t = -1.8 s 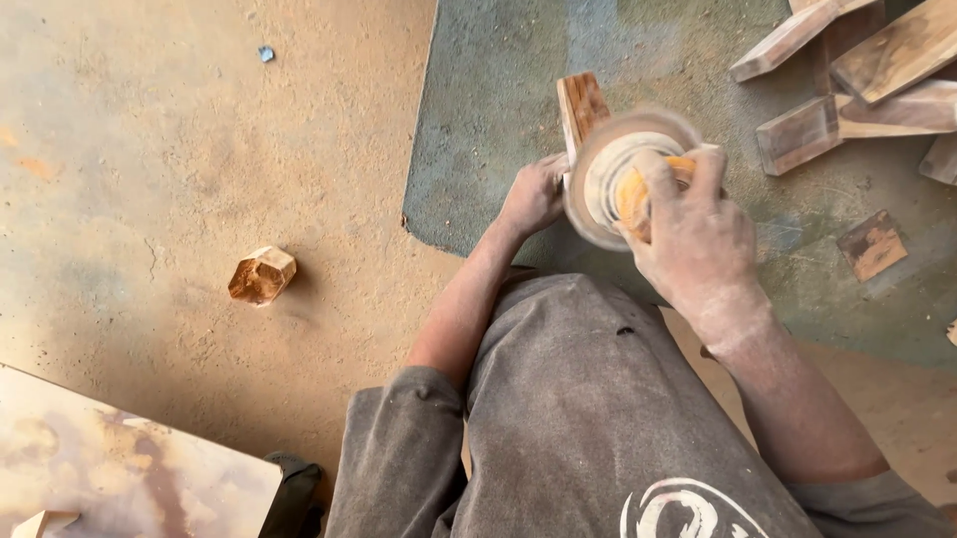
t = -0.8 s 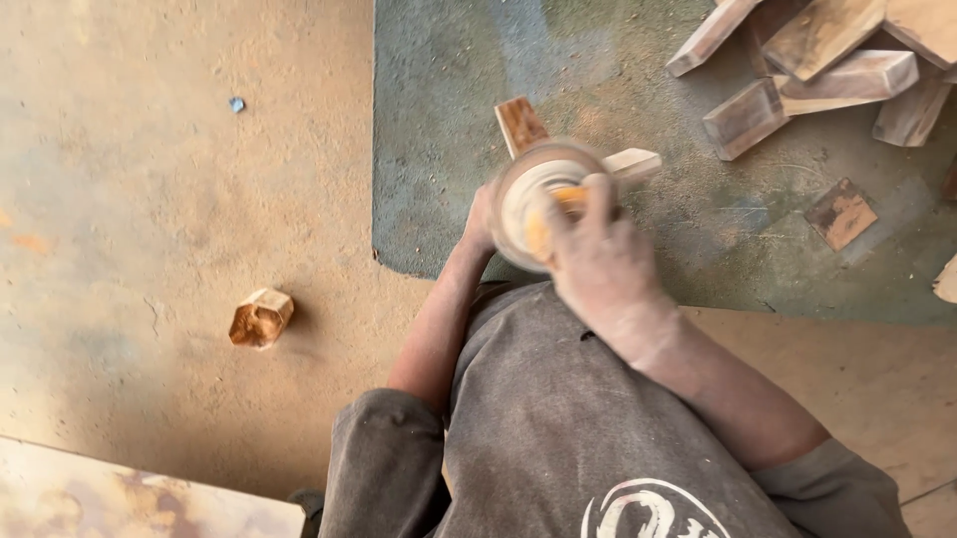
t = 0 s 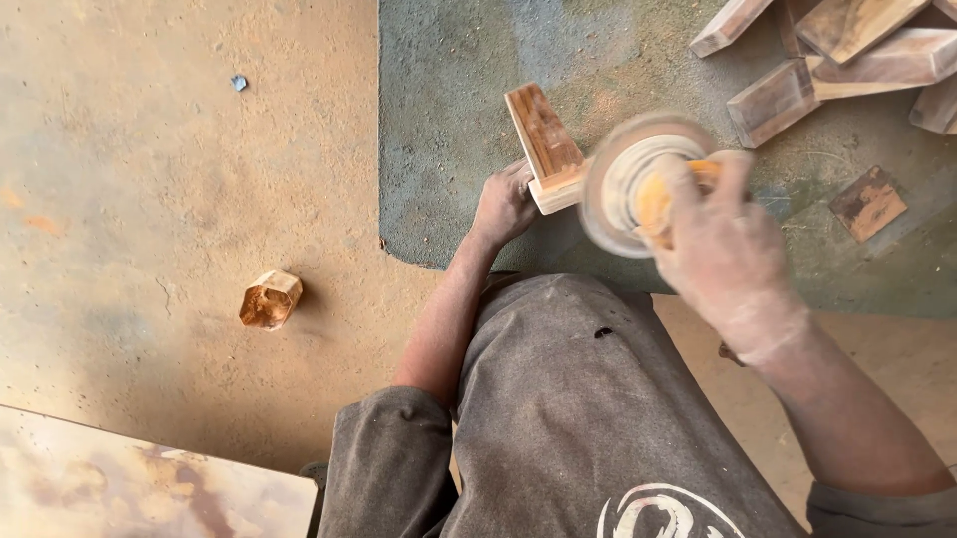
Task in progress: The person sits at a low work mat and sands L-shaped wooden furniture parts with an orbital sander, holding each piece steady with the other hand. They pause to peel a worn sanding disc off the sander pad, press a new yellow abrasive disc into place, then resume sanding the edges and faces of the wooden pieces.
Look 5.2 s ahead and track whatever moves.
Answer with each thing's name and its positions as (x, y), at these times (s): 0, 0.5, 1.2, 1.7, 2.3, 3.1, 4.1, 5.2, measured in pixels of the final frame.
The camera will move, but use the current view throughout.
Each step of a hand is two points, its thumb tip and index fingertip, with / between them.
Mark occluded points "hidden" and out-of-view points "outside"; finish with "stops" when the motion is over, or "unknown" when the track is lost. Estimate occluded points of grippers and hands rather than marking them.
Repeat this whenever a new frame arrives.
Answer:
orange orbital sander: (658, 188) (799, 212) (701, 264) (761, 272) (743, 301) (644, 209) (621, 143) (688, 187)
L-shaped wooden furniture leg: (558, 161) (569, 148) (548, 112) (583, 174) (627, 188) (594, 163) (567, 147) (592, 169)
left hand: (550, 186)/(554, 172) (548, 182)/(556, 158) (545, 184)/(537, 164) (531, 207)/(557, 157) (613, 236)/(639, 173) (592, 201)/(592, 164) (605, 162)/(551, 134) (609, 172)/(553, 128)
right hand: (653, 239)/(685, 167) (773, 243)/(848, 162) (684, 281)/(740, 235) (735, 289)/(816, 253) (714, 316)/(788, 296) (625, 243)/(654, 177) (617, 182)/(637, 109) (674, 215)/(712, 163)

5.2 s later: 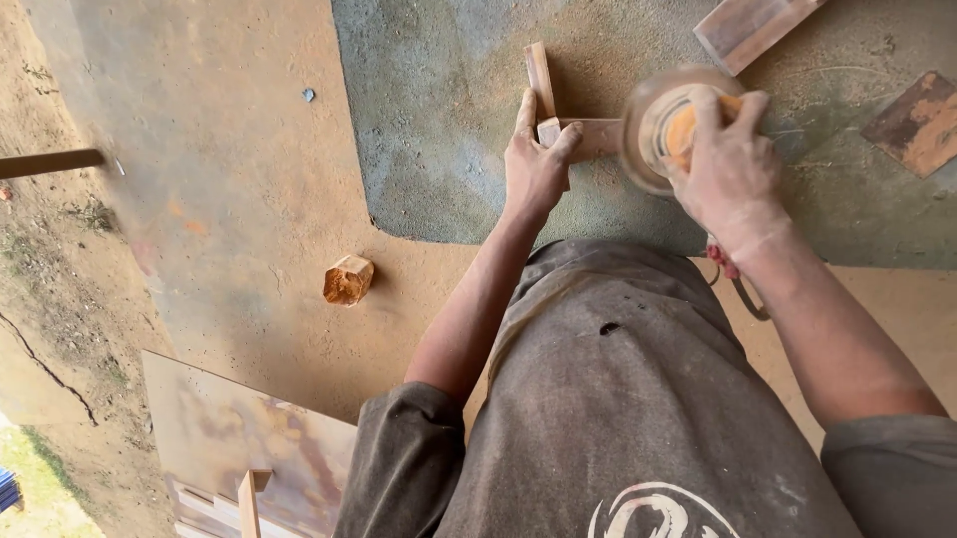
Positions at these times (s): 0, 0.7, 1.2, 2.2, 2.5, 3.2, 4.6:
orange orbital sander: (680, 131) (664, 119) (673, 123) (655, 137) (668, 139) (630, 129) (747, 189)
L-shaped wooden furniture leg: (565, 127) (559, 123) (560, 120) (553, 119) (557, 123) (546, 114) (569, 95)
left hand: (578, 128)/(523, 90) (578, 124)/(518, 90) (577, 123)/(520, 91) (570, 123)/(516, 91) (571, 121)/(513, 88) (579, 127)/(523, 89) (581, 185)/(530, 117)
right hand: (667, 165)/(707, 99) (650, 160)/(680, 86) (660, 162)/(695, 92) (645, 176)/(669, 107) (652, 176)/(686, 104) (617, 168)/(647, 92) (719, 216)/(794, 156)

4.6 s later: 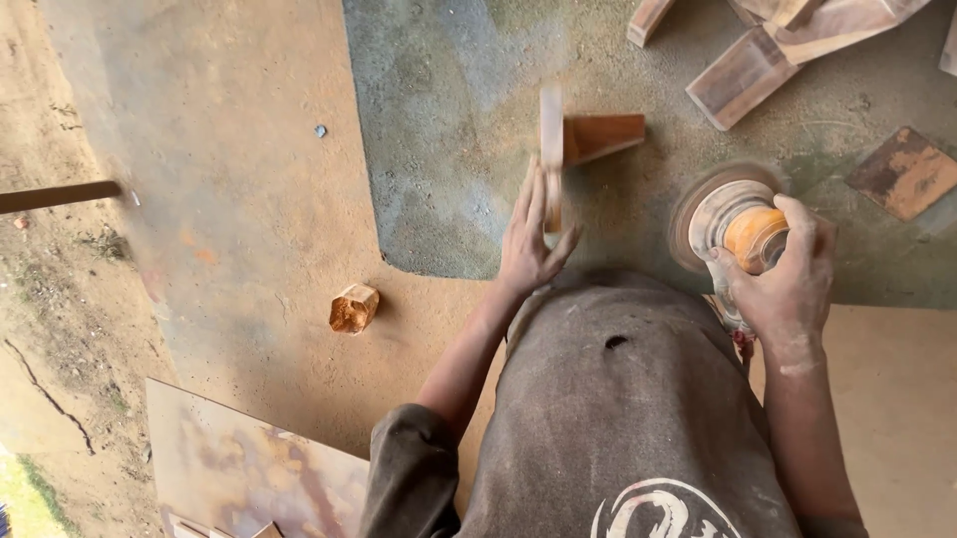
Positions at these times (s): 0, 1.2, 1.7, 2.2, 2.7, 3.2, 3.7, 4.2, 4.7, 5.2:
orange orbital sander: (740, 232) (605, 142) (638, 130) (660, 146) (650, 136) (603, 132) (605, 115) (653, 188) (650, 166) (641, 127)
L-shaped wooden furniture leg: (571, 145) (551, 181) (565, 167) (576, 163) (572, 161) (558, 194) (550, 175) (575, 152) (573, 156) (569, 163)
left hand: (584, 227)/(535, 165) (569, 107)/(527, 84) (581, 117)/(534, 82) (582, 117)/(544, 89) (579, 121)/(541, 92) (559, 122)/(520, 91) (558, 112)/(524, 78) (571, 107)/(533, 80) (576, 113)/(539, 88) (579, 119)/(543, 92)
right hand: (715, 256)/(783, 202) (612, 170)/(615, 107) (614, 153)/(649, 80) (642, 174)/(682, 108) (639, 168)/(664, 100) (608, 155)/(604, 107) (622, 147)/(618, 74) (637, 210)/(648, 143) (633, 191)/(670, 119) (623, 158)/(652, 79)

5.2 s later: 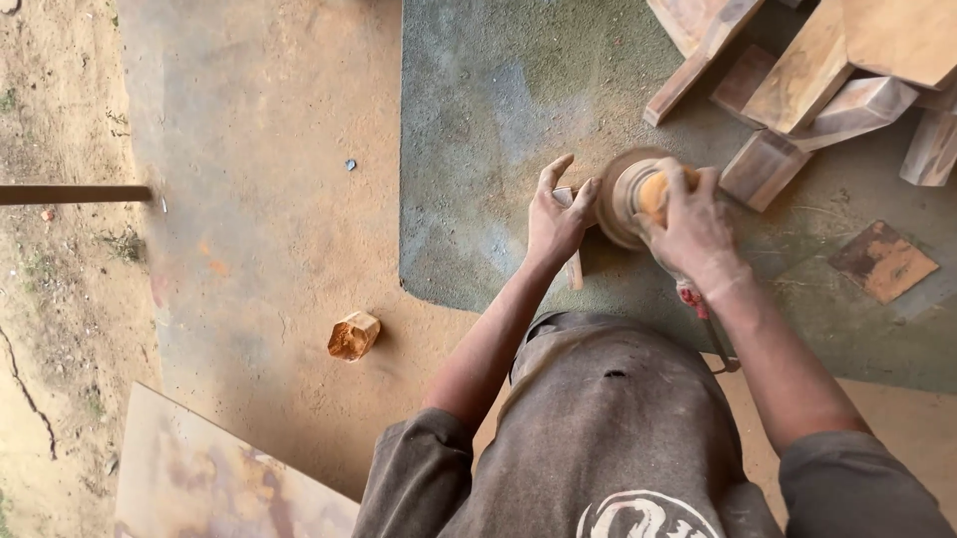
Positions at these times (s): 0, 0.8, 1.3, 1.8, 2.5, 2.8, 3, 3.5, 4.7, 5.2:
orange orbital sander: (649, 197) (679, 202) (691, 210) (735, 285) (706, 282) (746, 299) (710, 286) (648, 251) (662, 211) (649, 241)
L-shaped wooden furniture leg: (583, 221) (595, 212) (596, 214) (583, 210) (594, 244) (598, 245) (599, 241) (587, 234) (596, 212) (595, 212)
left hand: (595, 184)/(565, 158) (598, 182)/(566, 153) (587, 201)/(572, 160) (548, 274)/(543, 223) (595, 303)/(572, 229) (591, 296)/(562, 230) (589, 271)/(565, 228) (579, 254)/(572, 221) (589, 226)/(578, 196) (587, 225)/(580, 197)
right hand: (631, 222)/(661, 159) (659, 220)/(701, 161) (675, 235)/(714, 172) (716, 305)/(780, 267) (685, 308)/(744, 246) (717, 334)/(794, 271) (696, 325)/(730, 251) (640, 289)/(637, 225) (645, 240)/(671, 160) (649, 276)/(658, 205)

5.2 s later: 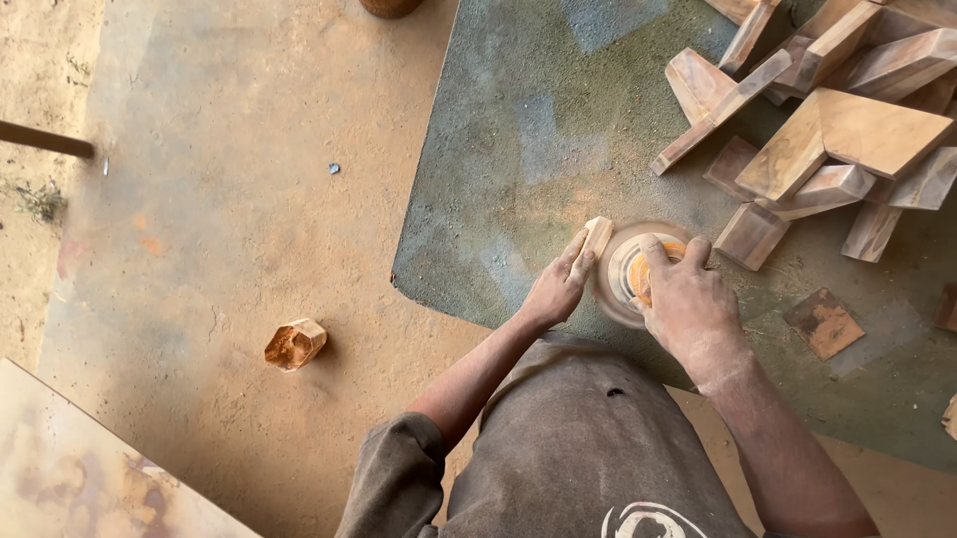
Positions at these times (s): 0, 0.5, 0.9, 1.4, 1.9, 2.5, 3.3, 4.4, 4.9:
orange orbital sander: (646, 272) (662, 247) (645, 281) (674, 288) (675, 307) (702, 328) (713, 339) (711, 304) (706, 296)
L-shaped wooden furniture leg: (595, 242) (601, 242) (600, 244) (607, 251) (609, 261) (612, 267) (614, 270) (587, 256) (599, 263)
left hand: (590, 251)/(581, 228) (596, 250)/(583, 229) (595, 250)/(585, 232) (608, 262)/(598, 234) (615, 276)/(603, 244) (595, 272)/(586, 242) (588, 268)/(582, 245) (566, 262)/(560, 236) (596, 286)/(584, 247)
right hand: (642, 304)/(658, 242) (651, 273)/(682, 209) (638, 315)/(655, 250) (653, 309)/(710, 251) (659, 336)/(702, 285) (696, 359)/(716, 299) (717, 377)/(725, 316) (693, 347)/(724, 280) (689, 337)/(717, 276)

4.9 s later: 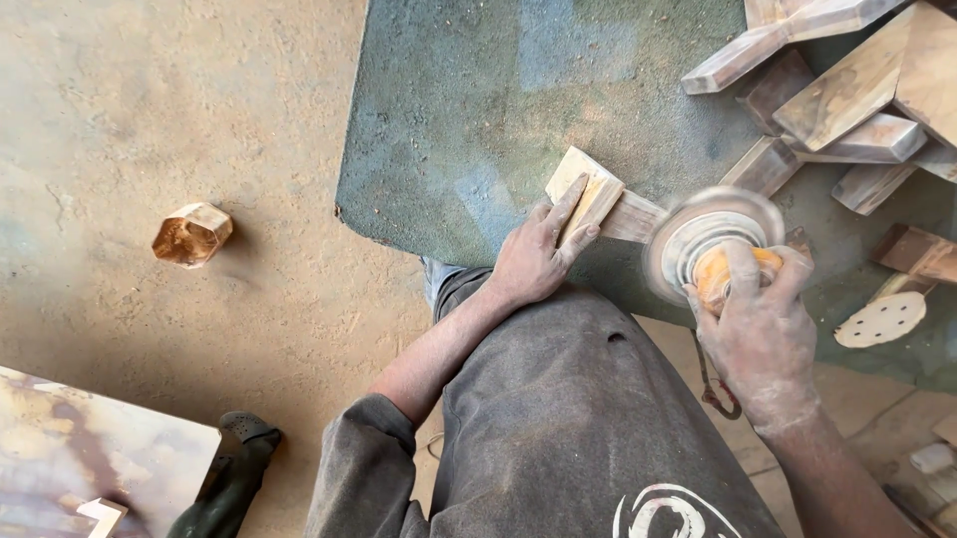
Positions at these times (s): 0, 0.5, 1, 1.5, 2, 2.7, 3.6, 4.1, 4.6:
orange orbital sander: (718, 259) (697, 270) (691, 260) (650, 255) (700, 334) (718, 312) (679, 235) (673, 238) (635, 307)
L-shaped wooden furniture leg: (601, 202) (601, 198) (597, 195) (588, 189) (571, 167) (583, 182) (605, 189) (597, 188) (614, 204)
left hand: (596, 232)/(582, 176) (597, 232)/(585, 175) (593, 224)/(581, 172) (584, 215)/(570, 163) (563, 217)/(549, 144) (576, 228)/(567, 162) (590, 205)/(602, 169) (578, 207)/(596, 174) (577, 223)/(603, 182)
right hand: (687, 296)/(737, 242) (676, 308)/(709, 255) (676, 302)/(705, 249) (647, 290)/(670, 241) (677, 342)/(747, 322) (689, 325)/(765, 300) (653, 265)/(713, 198) (640, 265)/(709, 208) (609, 333)/(678, 290)

